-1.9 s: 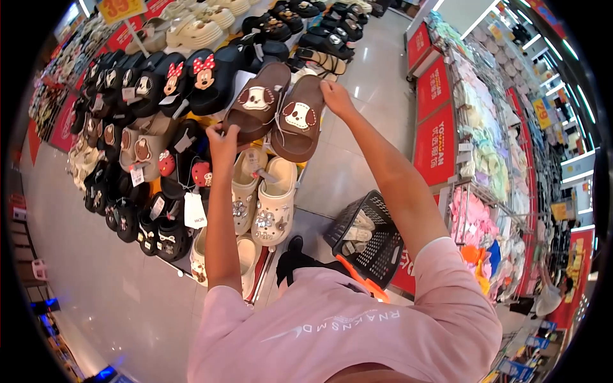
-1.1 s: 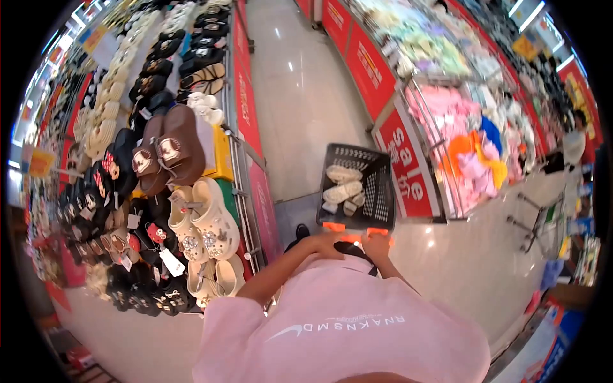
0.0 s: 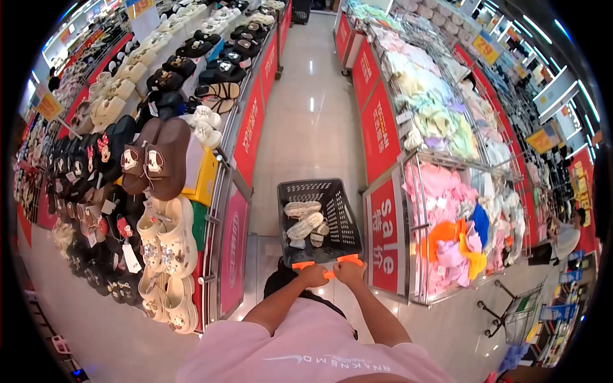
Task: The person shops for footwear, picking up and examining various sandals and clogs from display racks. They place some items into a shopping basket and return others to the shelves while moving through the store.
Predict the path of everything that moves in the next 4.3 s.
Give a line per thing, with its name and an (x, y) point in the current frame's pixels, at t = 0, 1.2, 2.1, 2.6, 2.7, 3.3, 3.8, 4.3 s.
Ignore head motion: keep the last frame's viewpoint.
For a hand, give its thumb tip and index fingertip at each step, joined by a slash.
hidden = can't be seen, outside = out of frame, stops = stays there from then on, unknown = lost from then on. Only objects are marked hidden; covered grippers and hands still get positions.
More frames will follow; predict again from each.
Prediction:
black shopping basket with orange handle: (318, 223) (325, 139) (311, 93) (317, 85) (318, 84) (317, 74) (313, 80) (307, 79)
left hand: (325, 280)/(322, 278) (316, 179)/(311, 178) (312, 109)/(311, 110) (315, 95)/(313, 92) (316, 86)/(313, 80) (274, 81)/(267, 79) (231, 65)/(224, 64) (231, 59)/(221, 59)
right hand: (336, 265)/(340, 270) (326, 162)/(329, 170) (320, 106)/(326, 112) (322, 87)/(328, 94) (322, 86)/(327, 93) (322, 65)/(325, 71) (329, 66)/(329, 72) (257, 54)/(256, 53)

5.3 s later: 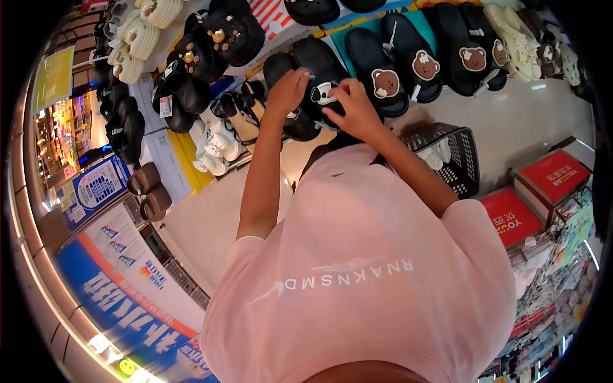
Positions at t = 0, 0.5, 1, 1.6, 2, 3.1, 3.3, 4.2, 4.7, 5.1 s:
black shopping basket with orange handle: (443, 161) (443, 161) (443, 161) (443, 161) (443, 161) (443, 161) (443, 161) (443, 161) (443, 161) (461, 186)
pair of black slides with white dog patches: (306, 86) (310, 92) (311, 95) (297, 135) (394, 247) (476, 274) (479, 259) (454, 187) (461, 192) (469, 185)
left hand: (308, 78)/(312, 71) (320, 96)/(306, 83) (318, 97)/(309, 78) (302, 153)/(292, 134) (378, 271)/(383, 252) (473, 232)/(470, 244) (468, 210)/(465, 223) (460, 176)/(449, 175) (442, 191)/(435, 190) (419, 227)/(425, 220)
right hand: (328, 110)/(332, 96) (336, 125)/(338, 131) (361, 131)/(355, 131) (362, 176)/(352, 165) (406, 240)/(393, 227) (464, 310)/(471, 293) (464, 297)/(468, 282) (428, 234)/(429, 236) stops

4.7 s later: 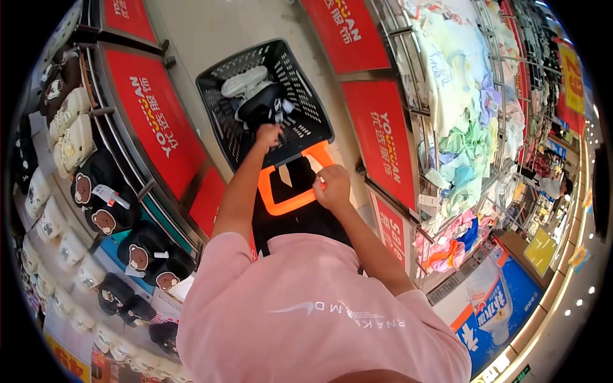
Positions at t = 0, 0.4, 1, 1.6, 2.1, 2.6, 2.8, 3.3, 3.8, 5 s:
black shopping basket with orange handle: (265, 105) (261, 109) (248, 96) (237, 65) (227, 46) (220, 37) (206, 35) (188, 16) (188, 7) (183, 8)
pair of black slides with white dog patches: (266, 110) (192, 29) stops
left hand: (280, 123)/(281, 133) (299, 209)/(291, 196) (295, 187)/(284, 178) (272, 142)/(258, 133) (249, 111)/(237, 107) (232, 93)/(225, 84) (218, 76)/(212, 69) (185, 43)/(183, 43) (158, 28)/(145, 22) (73, 212)/(68, 227)
right hand: (319, 179)/(321, 176) (313, 179)/(320, 178) (304, 153)/(314, 149) (273, 110)/(290, 108) (255, 82)/(273, 84) (244, 61)/(265, 63) (229, 48)/(249, 51) (203, 17)/(226, 20) (191, 12)/(210, 20) (64, 168)/(60, 164)

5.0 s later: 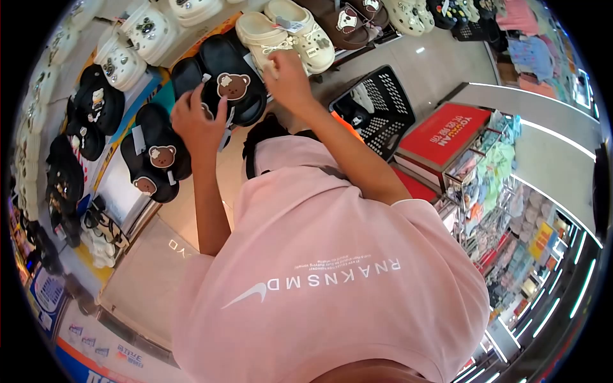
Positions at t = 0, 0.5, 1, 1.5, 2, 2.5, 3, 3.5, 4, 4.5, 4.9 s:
pair of cream clogs with charms: (285, 40) (285, 40) (281, 43) (281, 42) (283, 44) (286, 45) (281, 48) (269, 47) (337, 79) (379, 121) (385, 142)
left hand: (221, 96)/(202, 84) (277, 68)/(279, 52) (280, 59)/(272, 47) (275, 48)/(273, 34) (285, 47)/(288, 23) (298, 37)/(287, 11) (299, 15)/(284, 22) (289, 31)/(285, 27) (395, 63)/(387, 59) (441, 145)/(439, 152) (443, 140)/(439, 147)
right hand: (266, 69)/(271, 59) (292, 57)/(303, 41) (305, 45)/(316, 30) (302, 37)/(312, 19) (291, 47)/(289, 33) (339, 129)/(356, 112) (362, 134)/(378, 122) (387, 144)/(389, 138) (417, 136)/(407, 132) (461, 162)/(451, 149) (439, 169)/(429, 158)

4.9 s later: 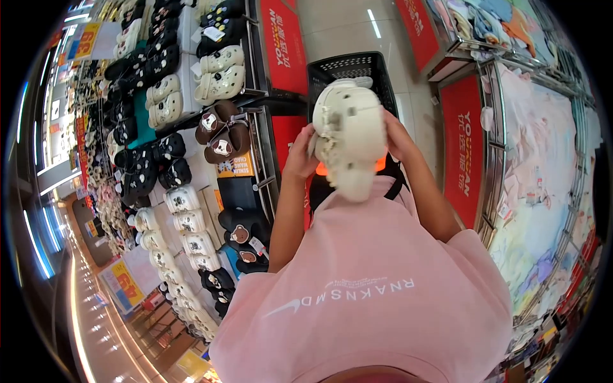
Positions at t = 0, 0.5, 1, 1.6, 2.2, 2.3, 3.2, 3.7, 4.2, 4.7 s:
black shopping basket with orange handle: (354, 88) (354, 88) (354, 88) (356, 104) (355, 104) (356, 102) (354, 102) (354, 123) (364, 139) (359, 145)
pair of cream clogs with charms: (349, 137) (359, 126) (359, 117) (361, 126) stops
left hand: (306, 126)/(326, 120) (343, 115)/(347, 115) (353, 98)/(357, 102) (351, 142)/(354, 139) (344, 173)/(339, 167) (344, 175)/(342, 161) (347, 172)/(342, 163) (378, 203)/(367, 197) (408, 220)/(401, 211) (417, 206)/(410, 200)
right hand: (380, 106)/(366, 110) (407, 131)/(395, 133) (364, 149)/(369, 159) (362, 152)/(368, 161) (359, 161)/(366, 160) (356, 160)/(365, 162) (365, 185)/(367, 173) (397, 187)/(394, 180) (424, 190)/(423, 186) (424, 173)/(421, 169)

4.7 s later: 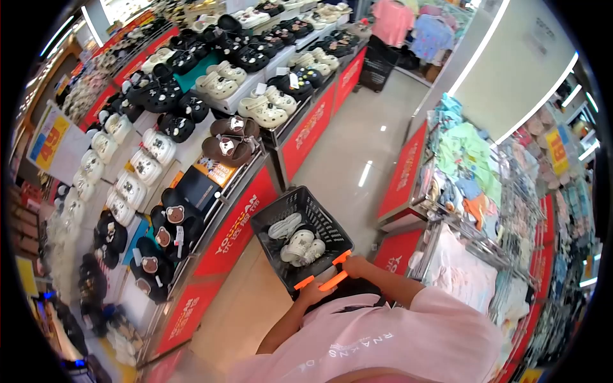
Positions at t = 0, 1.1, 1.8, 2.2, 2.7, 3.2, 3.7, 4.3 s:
black shopping basket with orange handle: (301, 238) (283, 249) (269, 267) (260, 293) (242, 321) (236, 330) (232, 338) (225, 359)
left hand: (333, 292)/(327, 288) (348, 251)/(341, 252) (310, 244)/(308, 242) (283, 261)/(280, 261) (251, 300)/(246, 305) (236, 318)/(236, 321) (222, 339)/(222, 338) (208, 359)/(211, 360)
right hand: (350, 272)/(349, 269) (335, 222)/(332, 225) (283, 222)/(283, 222) (253, 247)/(252, 247) (234, 291)/(235, 292) (230, 306)/(230, 308) (212, 323)/(214, 326) (205, 347)/(207, 346)

